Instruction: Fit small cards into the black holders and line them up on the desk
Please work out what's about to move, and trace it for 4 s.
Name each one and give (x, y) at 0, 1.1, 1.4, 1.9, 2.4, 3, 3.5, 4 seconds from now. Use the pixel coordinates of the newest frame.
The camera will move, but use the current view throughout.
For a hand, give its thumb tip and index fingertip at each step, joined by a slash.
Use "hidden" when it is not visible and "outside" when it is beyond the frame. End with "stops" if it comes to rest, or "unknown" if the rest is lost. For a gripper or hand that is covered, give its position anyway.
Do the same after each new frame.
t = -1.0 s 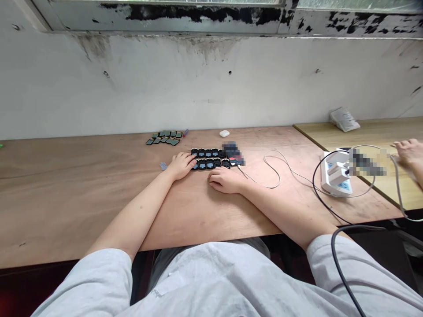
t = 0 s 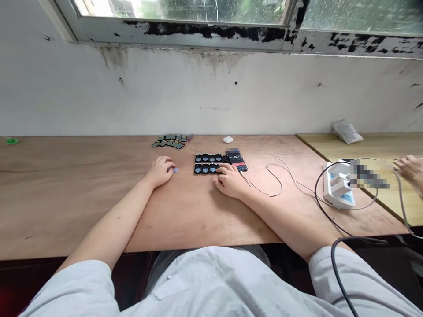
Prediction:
black card holder: (220, 173) (211, 183) stops
small blue card: (176, 170) hidden hidden (208, 185) (209, 185) hidden hidden hidden
left hand: (172, 170)/(176, 168) (208, 181)/(210, 182) (207, 180)/(209, 182) (207, 186)/(211, 184) (206, 188)/(208, 188) (207, 187)/(211, 187) stops
right hand: (214, 181)/(215, 184) (215, 187)/(210, 180) stops

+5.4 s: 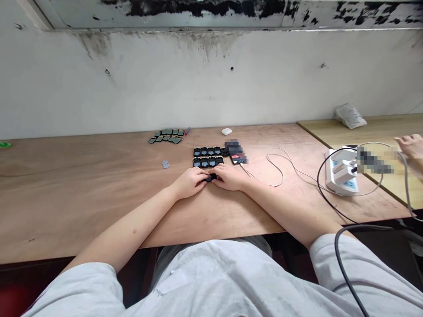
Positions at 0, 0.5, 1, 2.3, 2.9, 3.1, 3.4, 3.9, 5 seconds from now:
black card holder: (211, 178) (202, 163) (189, 163) (196, 163) stops
black card holder: (225, 152) (225, 152) (225, 152) (225, 152) (225, 152) (226, 155) (226, 157) hidden (207, 177)
small blue card: hidden hidden hidden hidden (165, 163) (163, 163) (161, 162) (164, 157) (205, 177)
left hand: (206, 182)/(211, 180) (197, 171)/(199, 167) (190, 168)/(189, 168) (188, 168)/(191, 167) (159, 162)/(162, 163) (165, 162)/(164, 164) (165, 163)/(165, 163) (162, 157)/(164, 155) (205, 175)/(204, 177)
right hand: (214, 181)/(208, 175) (214, 179)/(207, 171) (214, 179)/(209, 176) (216, 170)/(214, 163) (217, 165)/(220, 160) (217, 165)/(222, 162) (217, 165)/(221, 163) (212, 177)/(214, 177) (214, 181)/(208, 179)

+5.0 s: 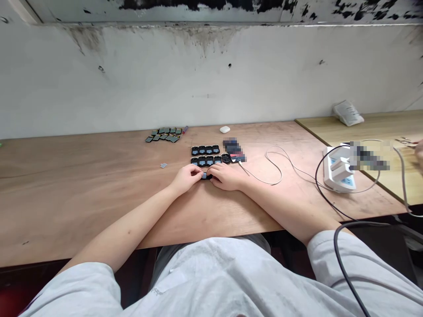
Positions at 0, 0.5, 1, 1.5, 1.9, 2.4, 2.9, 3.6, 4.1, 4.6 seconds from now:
black card holder: (206, 176) (206, 176) (206, 176) (206, 176) (206, 176) (205, 177) (207, 177) (206, 177) (185, 150) (190, 150)
left hand: (204, 173)/(203, 175) (202, 177)/(206, 174) (201, 180)/(206, 179) (202, 181)/(204, 183) (201, 180)/(204, 182) (203, 180)/(208, 178) (203, 181)/(207, 180) (202, 180)/(207, 180) (185, 155)/(185, 155) (191, 153)/(192, 152)
right hand: (213, 179)/(207, 178) (213, 179)/(209, 179) (213, 179)/(209, 178) (213, 179)/(210, 180) (212, 179)/(209, 179) (213, 179)/(209, 180) (212, 179)/(208, 180) (212, 180)/(209, 180) (217, 169)/(211, 162) (218, 166)/(223, 163)

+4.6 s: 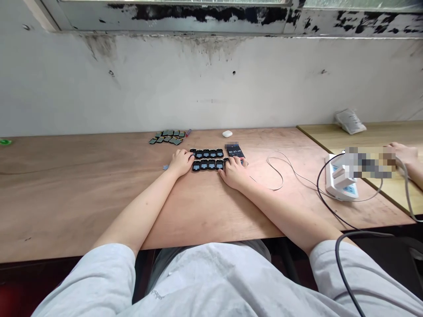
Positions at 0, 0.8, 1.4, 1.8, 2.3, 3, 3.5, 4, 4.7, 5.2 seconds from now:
black card holder: (226, 162) (226, 163) (208, 180) stops
small blue card: (165, 167) (169, 168) (171, 168) (200, 173) (208, 176) (208, 179) (208, 179) hidden hidden (208, 178)
left hand: (193, 156)/(194, 155) (167, 166)/(172, 161) (168, 169)/(168, 168) (198, 172)/(197, 173) (206, 175)/(206, 177) (206, 176)/(204, 180) (205, 178)/(203, 182) (206, 184)/(209, 180) (207, 186)/(211, 179) (203, 182)/(210, 181)
right hand: (219, 169)/(225, 166) (220, 169)/(224, 167) (213, 186)/(205, 179) (216, 182)/(206, 175) stops

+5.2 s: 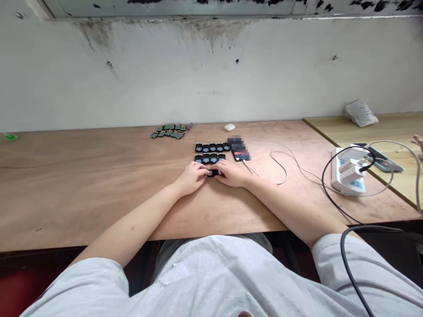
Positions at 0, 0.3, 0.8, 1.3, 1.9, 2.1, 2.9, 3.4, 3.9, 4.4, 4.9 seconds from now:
black card holder: (213, 173) (213, 172) (213, 173) (188, 156) (196, 159) stops
black card holder: (227, 146) (227, 146) (227, 146) (227, 146) (227, 146) (226, 145) (228, 154) (222, 165) (215, 177) (205, 161) (182, 157)
small blue card: (210, 173) (210, 172) hidden hidden (196, 162) stops
small blue card: hidden hidden hidden hidden hidden hidden hidden hidden hidden (206, 160) (181, 156)
left hand: (205, 176)/(212, 175) (205, 178)/(212, 177) (208, 178)/(213, 176) (187, 160)/(187, 159) (196, 168)/(196, 162) (198, 169)/(198, 161) (195, 168)/(196, 162) (195, 167)/(197, 161) (213, 187)/(215, 173) (201, 167)/(204, 164) (180, 155)/(179, 155)
right hand: (216, 176)/(208, 170) (216, 176)/(209, 170) (217, 176)/(209, 171) (218, 172)/(211, 162) (218, 163)/(222, 155) (217, 160)/(222, 150) (220, 160)/(224, 158) (220, 161)/(224, 166) (215, 181)/(208, 178) (217, 173)/(209, 166) (217, 174)/(212, 173)

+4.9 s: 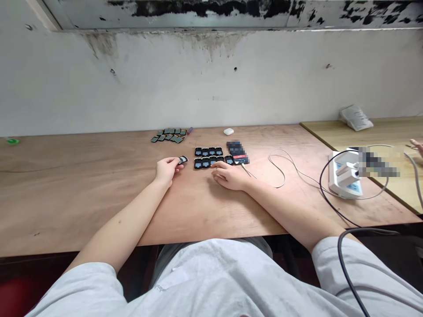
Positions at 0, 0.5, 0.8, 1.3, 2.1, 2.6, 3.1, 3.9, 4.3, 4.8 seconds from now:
black card holder: (182, 160) (176, 156) (185, 153) (191, 151) (198, 151) stops
black card holder: (229, 160) (229, 160) (229, 160) (228, 160) (227, 160) (214, 179) (211, 177) (180, 159) (188, 159) (194, 164)
small blue card: hidden hidden hidden hidden hidden hidden (209, 177) (179, 158) stops
left hand: (180, 159)/(179, 158) (177, 158)/(179, 155) (186, 156)/(188, 154) (194, 155)/(193, 152) (193, 159)/(194, 153) (211, 184)/(214, 179) (209, 180)/(214, 176) (174, 156)/(177, 156) (187, 161)/(191, 159) (199, 168)/(199, 164)
right hand: (217, 177)/(211, 176) (217, 177)/(212, 177) (217, 176)/(212, 177) (221, 166)/(219, 168) (221, 165)/(226, 164) (215, 179)/(212, 180) stops

